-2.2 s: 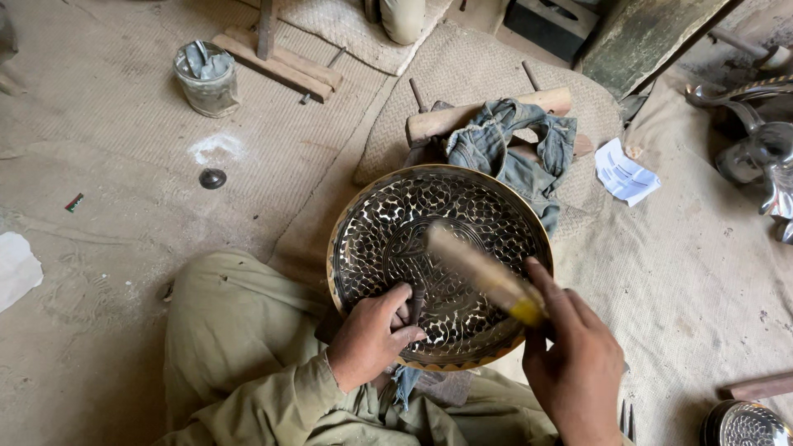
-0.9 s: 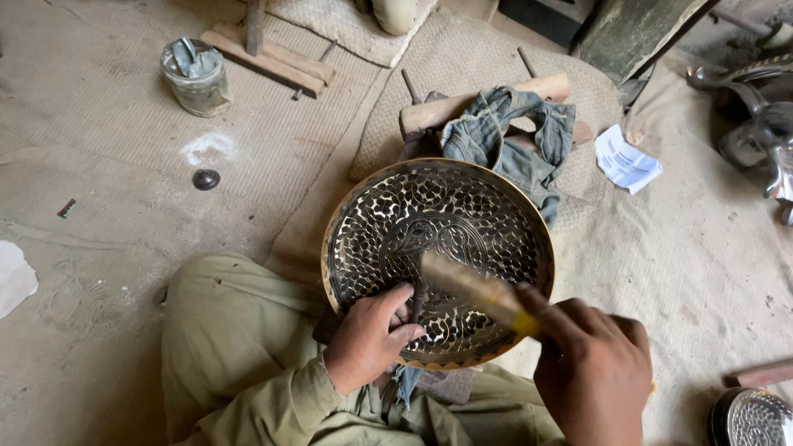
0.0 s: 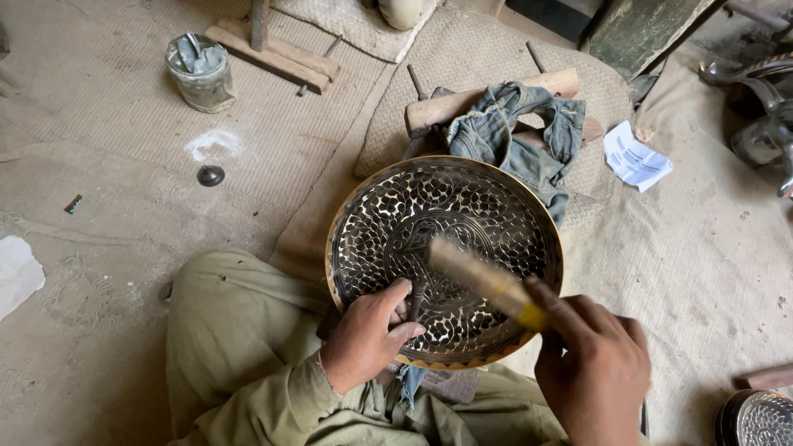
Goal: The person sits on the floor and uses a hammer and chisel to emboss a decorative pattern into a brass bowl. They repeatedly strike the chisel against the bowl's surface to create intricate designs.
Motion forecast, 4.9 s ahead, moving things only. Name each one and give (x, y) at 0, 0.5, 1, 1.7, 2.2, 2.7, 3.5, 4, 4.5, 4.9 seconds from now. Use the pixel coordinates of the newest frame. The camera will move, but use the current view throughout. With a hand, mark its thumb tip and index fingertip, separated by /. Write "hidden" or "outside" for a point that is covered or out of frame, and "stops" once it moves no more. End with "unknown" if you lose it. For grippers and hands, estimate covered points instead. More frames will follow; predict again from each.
wooden mallet stick with yellow handle: (498, 290) (489, 300) (508, 271) (495, 271) (476, 299) (478, 294) (472, 301) (476, 287) (483, 272) (483, 275)
small metal chisel: (415, 302) (419, 303) (387, 283) (401, 293) stops
left hand: (421, 326)/(414, 284) (423, 329)/(419, 289) (398, 305)/(393, 281) (408, 321)/(402, 292) (408, 317)/(396, 298) (406, 319)/(394, 295) (406, 319)/(393, 298) (405, 319)/(394, 295) (406, 320)/(394, 300) (404, 322)/(399, 287)
right hand: (549, 322)/(532, 282) (543, 329)/(514, 286) (517, 327)/(530, 265) (522, 329)/(524, 265) (516, 332)/(487, 283) (527, 330)/(502, 279) (508, 330)/(486, 285) (524, 324)/(508, 272) (523, 329)/(516, 269) (523, 327)/(519, 266)

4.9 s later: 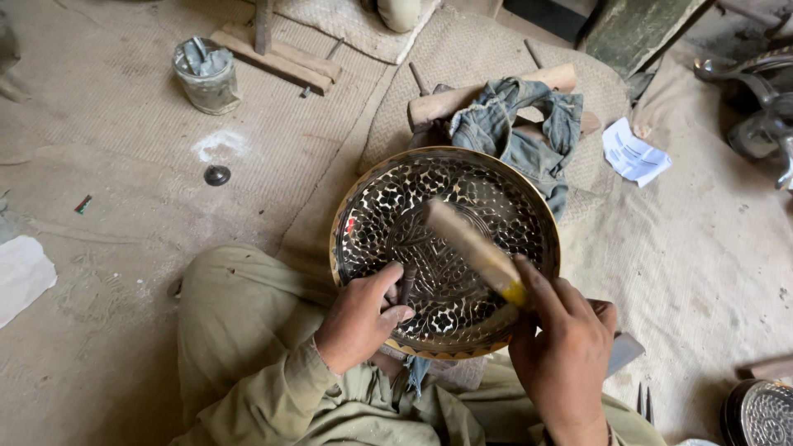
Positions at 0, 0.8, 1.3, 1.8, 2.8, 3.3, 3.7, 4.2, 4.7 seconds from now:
wooden mallet stick with yellow handle: (488, 261) (483, 279) (480, 288) (486, 265) (474, 281) (477, 274) (477, 284) (473, 287) (445, 254)
small metal chisel: (406, 285) (405, 282) (405, 284) (399, 279) (397, 279) (397, 279) (398, 280) (395, 279) (394, 273)
left hand: (412, 310)/(406, 276) (411, 310)/(404, 282) (412, 310)/(412, 281) (406, 305)/(395, 281) (406, 305)/(395, 278) (406, 306)/(395, 280) (405, 305)/(393, 281) (408, 300)/(405, 268) (400, 299)/(393, 267)
right hand: (528, 311)/(523, 252) (532, 309)/(513, 265) (524, 312)/(500, 271) (523, 315)/(520, 250) (511, 314)/(493, 265) (520, 315)/(508, 262) (525, 318)/(503, 270) (524, 324)/(505, 270) (477, 327)/(490, 269)

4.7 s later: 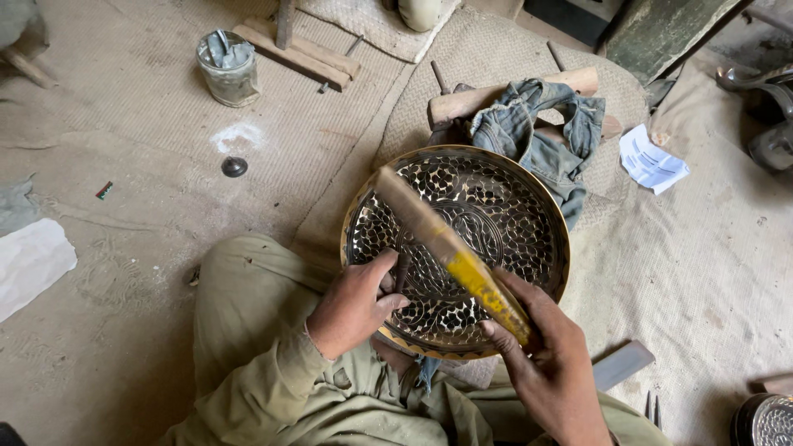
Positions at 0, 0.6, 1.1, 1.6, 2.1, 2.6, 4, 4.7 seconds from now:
engraved brass bowl: (455, 251) (455, 251) (455, 251) (455, 251) (455, 251) (455, 251) (436, 254) (462, 242)
wooden mallet stick with yellow handle: (455, 256) (471, 286) (485, 286) (499, 270) (489, 285) (486, 292) (542, 229) (631, 252)
small metal chisel: (401, 273) (400, 277) (403, 276) (407, 275) (406, 276) (405, 279) (341, 203) (349, 216)
left hand: (407, 299)/(401, 267) (408, 304)/(397, 283) (408, 303)/(400, 277) (409, 301)/(399, 280) (408, 302)/(400, 277) (408, 305)/(398, 287) (340, 215)/(337, 200) (347, 223)/(349, 212)
right hand: (485, 330)/(499, 273) (501, 336)/(507, 303) (522, 335)/(529, 312) (535, 323)/(546, 301) (523, 342)/(529, 320) (527, 342)/(535, 327) (526, 293)/(556, 280) (557, 270)/(586, 272)

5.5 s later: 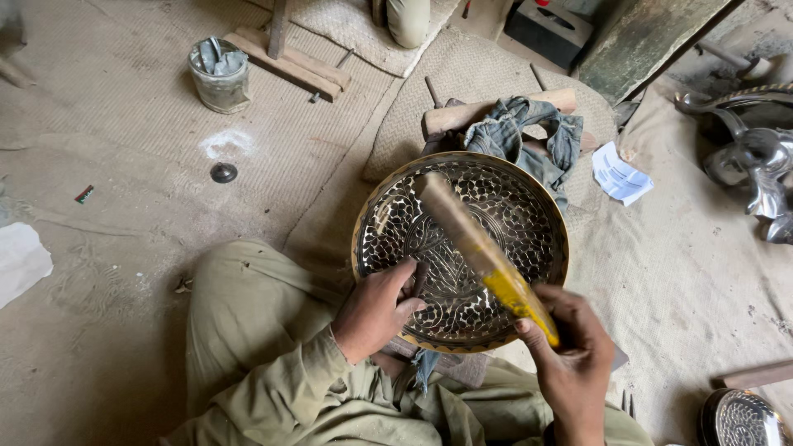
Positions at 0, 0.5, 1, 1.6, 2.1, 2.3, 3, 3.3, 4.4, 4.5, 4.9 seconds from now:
wooden mallet stick with yellow handle: (488, 260) (483, 277) (481, 288) (494, 276) (489, 287) (485, 287) (497, 285) (496, 289) (503, 279) (497, 287) (501, 285)
left hand: (424, 304)/(419, 275) (428, 303)/(420, 277) (425, 303)/(420, 279) (427, 301)/(419, 272) (426, 303)/(420, 275) (425, 304)/(418, 283) (426, 306)/(413, 288) stops
right hand: (520, 320)/(537, 289) (520, 325)/(532, 304) (516, 333)/(526, 318) (530, 327)/(539, 313) (528, 329)/(539, 316) (525, 330)/(533, 316) (545, 321)/(552, 309) (536, 330)/(542, 324) (544, 326)/(549, 318) (545, 326)/(553, 316) (547, 327)/(555, 315)

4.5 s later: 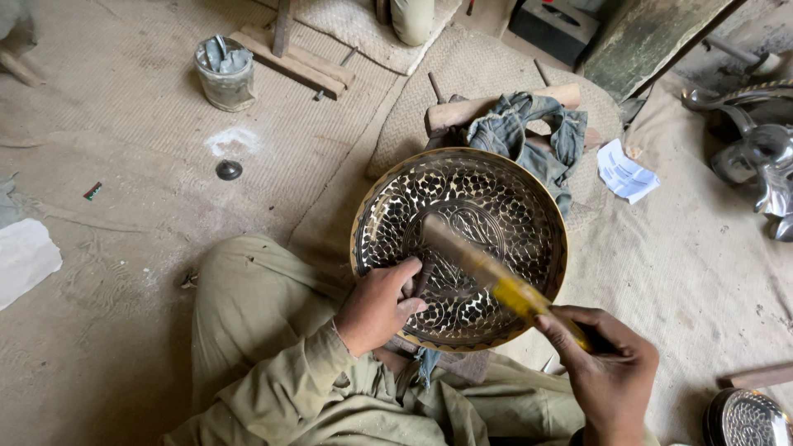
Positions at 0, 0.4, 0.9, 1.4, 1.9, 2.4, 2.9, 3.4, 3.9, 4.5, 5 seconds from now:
wooden mallet stick with yellow handle: (501, 281) (504, 280) (496, 299) (507, 286) (539, 249) (486, 282) (498, 286) (502, 279) (512, 271) (511, 262) (494, 290)
right hand: (548, 320)/(556, 310) (550, 321)/(558, 310) (536, 343)/(541, 331) (552, 335)/(560, 327) (589, 325)/(600, 307) (529, 317)/(530, 309) (545, 321)/(548, 313) (557, 317)/(562, 306) (561, 315)/(567, 309) (561, 308)/(570, 296) (543, 331)/(547, 318)

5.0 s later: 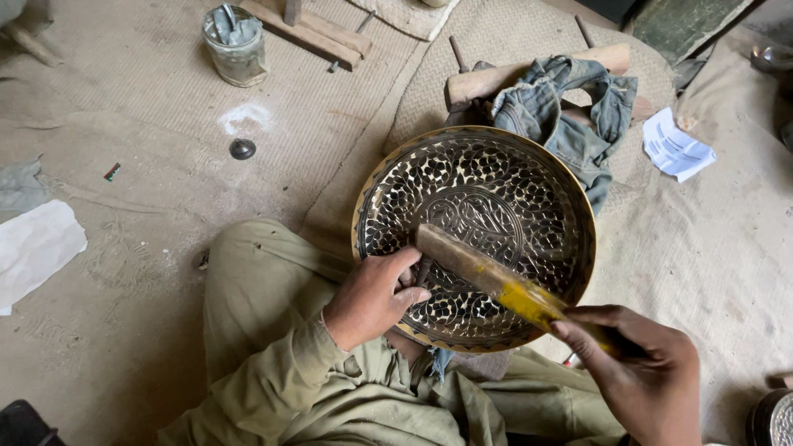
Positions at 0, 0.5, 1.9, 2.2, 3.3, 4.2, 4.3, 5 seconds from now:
engraved brass bowl: (473, 239) (473, 239) (459, 243) (451, 245) (466, 231) stops
wooden mallet stick with yellow handle: (506, 286) (515, 274) (588, 273) (590, 263) (639, 267) (593, 279) (551, 277) (519, 287)
small metal chisel: (423, 271) (422, 268) (368, 213) (342, 174) (359, 219) (447, 267) (449, 268) (455, 270)
left hand: (431, 295)/(416, 277) (427, 295)/(416, 277) (372, 226)/(372, 220) (347, 186)/(349, 184) (354, 212)/(352, 199) (450, 295)/(453, 260) (450, 294)/(455, 258) (452, 292)/(460, 258)
right hand: (558, 333)/(563, 318) (577, 319)/(586, 307) (557, 345)/(597, 316) (525, 318)/(561, 311) (551, 295)/(577, 288) (548, 352)/(607, 329) (537, 359)/(586, 327) (542, 352)/(568, 332)

